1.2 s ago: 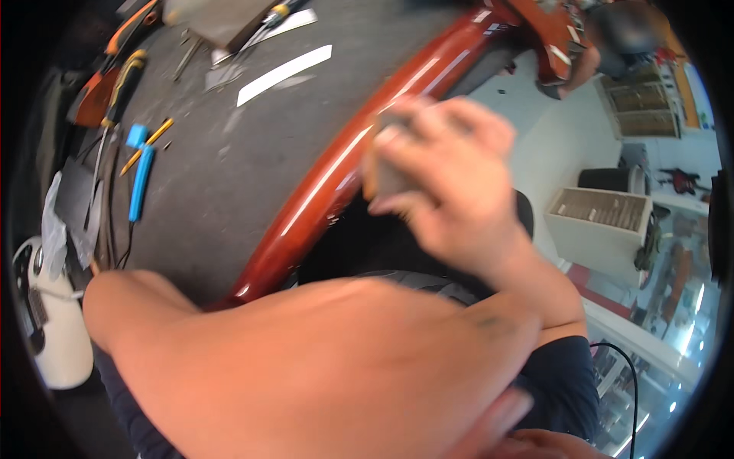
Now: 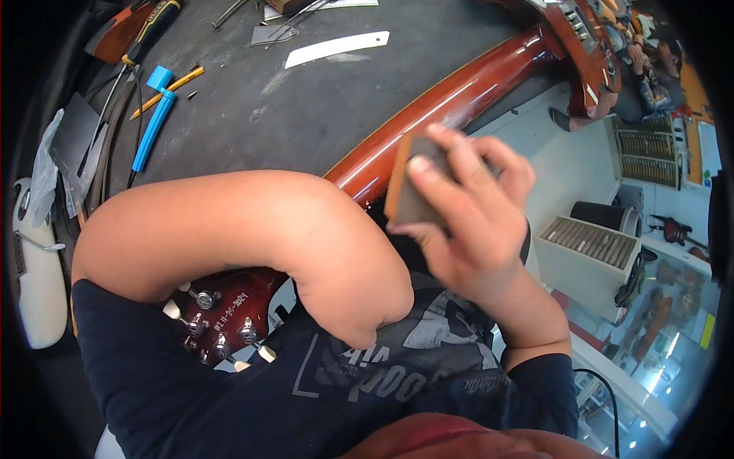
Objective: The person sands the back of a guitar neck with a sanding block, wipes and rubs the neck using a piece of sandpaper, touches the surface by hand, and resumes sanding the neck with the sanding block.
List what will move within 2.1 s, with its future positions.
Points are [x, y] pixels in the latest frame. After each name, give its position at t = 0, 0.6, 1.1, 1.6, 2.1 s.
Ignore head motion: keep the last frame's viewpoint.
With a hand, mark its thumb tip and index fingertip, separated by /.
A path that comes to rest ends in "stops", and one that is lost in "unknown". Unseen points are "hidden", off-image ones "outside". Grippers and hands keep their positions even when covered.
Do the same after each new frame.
orange sanding block with grey sandpaper: [417, 184] [455, 132] [458, 129] [461, 129] [465, 139]
left hand: [354, 326]/[334, 307] [347, 328]/[331, 306] [351, 327]/[338, 309] [347, 329]/[342, 310] [348, 334]/[353, 315]
right hand: [418, 204]/[433, 142] [425, 165]/[459, 115] [428, 171]/[453, 115] [417, 163]/[458, 113] [430, 161]/[465, 145]

